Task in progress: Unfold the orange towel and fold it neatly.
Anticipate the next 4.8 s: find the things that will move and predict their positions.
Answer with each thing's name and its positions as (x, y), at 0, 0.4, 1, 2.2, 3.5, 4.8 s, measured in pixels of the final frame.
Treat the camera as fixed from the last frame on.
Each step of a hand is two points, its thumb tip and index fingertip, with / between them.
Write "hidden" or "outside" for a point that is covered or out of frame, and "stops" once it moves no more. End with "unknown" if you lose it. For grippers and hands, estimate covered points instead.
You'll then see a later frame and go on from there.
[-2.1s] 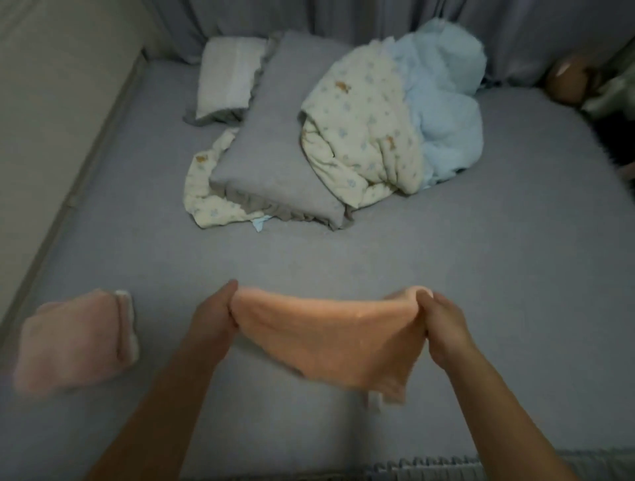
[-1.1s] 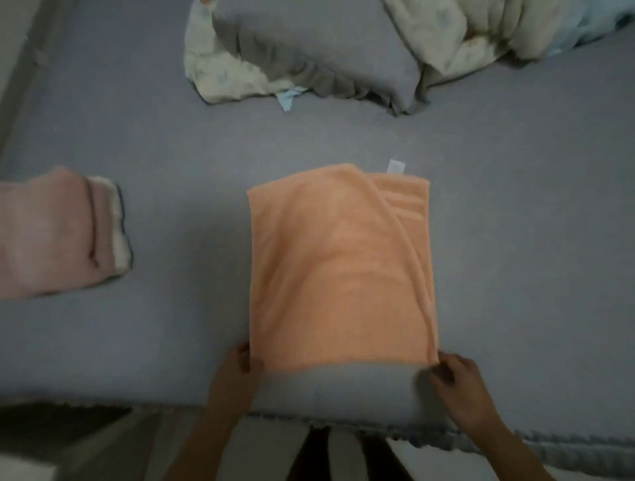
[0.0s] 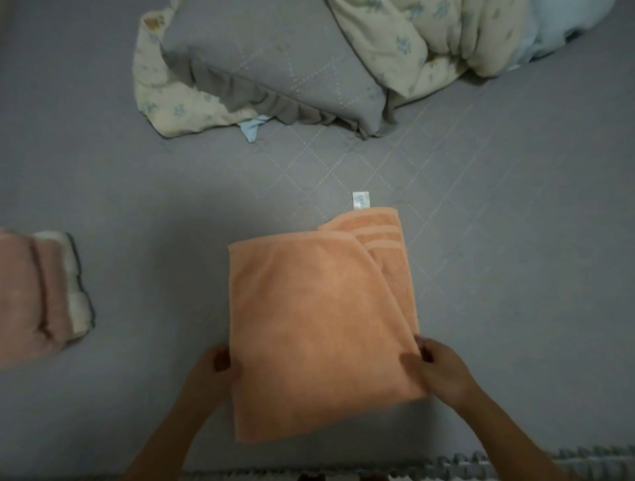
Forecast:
orange towel: (322, 327) (323, 325) (327, 314) (325, 315) (322, 315) (337, 404)
left hand: (244, 364)/(236, 359) (244, 251)/(244, 250) (250, 261)/(255, 263) (233, 242)/(221, 241) (256, 391)/(244, 418) outside
right hand: (402, 356)/(404, 348) (358, 245)/(359, 237) (383, 238)/(389, 223) (392, 237)/(398, 237) (406, 380)/(421, 400) (471, 458)/(479, 447)

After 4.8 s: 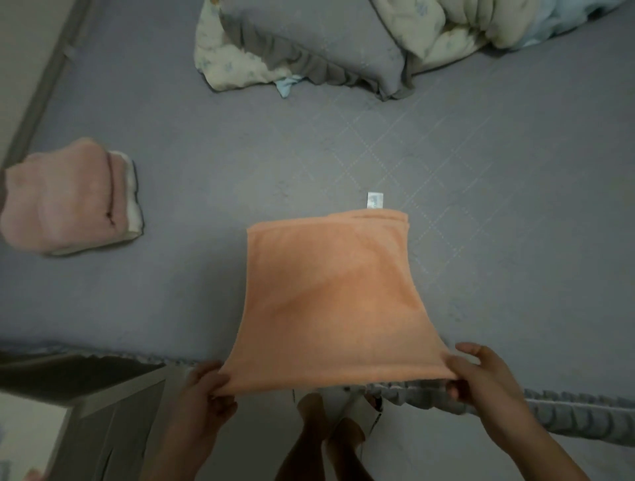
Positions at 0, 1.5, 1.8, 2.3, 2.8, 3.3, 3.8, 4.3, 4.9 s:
orange towel: (331, 303) (325, 247) (326, 258) (331, 259) (332, 264) (338, 277) (341, 251) (340, 252) (336, 255)
left hand: (227, 380)/(226, 365) (291, 228)/(281, 200) (305, 259)/(300, 232) (300, 220)/(294, 214) (302, 325)/(298, 329) (295, 336)/(275, 314) (310, 237)/(292, 240) (286, 227)/(282, 212) (302, 249)/(271, 239)
right hand: (446, 358)/(454, 351) (372, 224)/(387, 194) (354, 253)/(361, 221) (396, 278)/(409, 292) (371, 245)/(369, 256) (383, 347)/(380, 343) (356, 217)/(368, 215) (376, 207)/(384, 198) (364, 242)/(383, 216)

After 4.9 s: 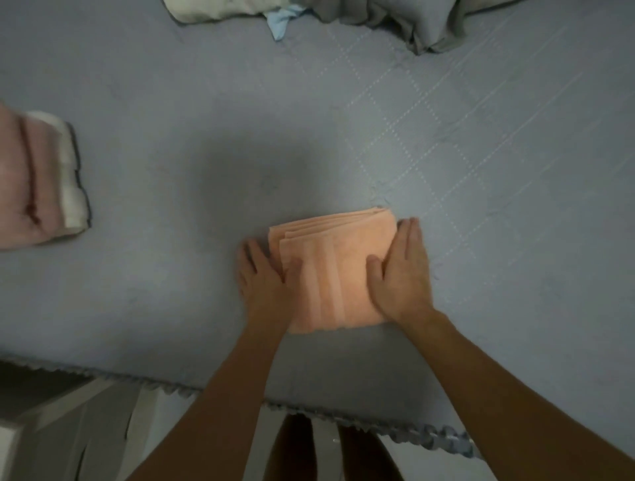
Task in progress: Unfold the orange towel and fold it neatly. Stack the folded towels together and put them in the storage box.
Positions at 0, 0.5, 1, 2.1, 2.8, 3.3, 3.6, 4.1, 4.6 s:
orange towel: (335, 271) (311, 332) outside outside hidden hidden hidden hidden hidden
folded pink and white towels: (38, 178) (38, 178) hidden (97, 334) outside outside outside outside hidden
left hand: (293, 260)/(254, 243) (249, 309)/(255, 307) outside outside unknown
right hand: (373, 257)/(401, 224) (364, 311)/(361, 319) outside outside unknown

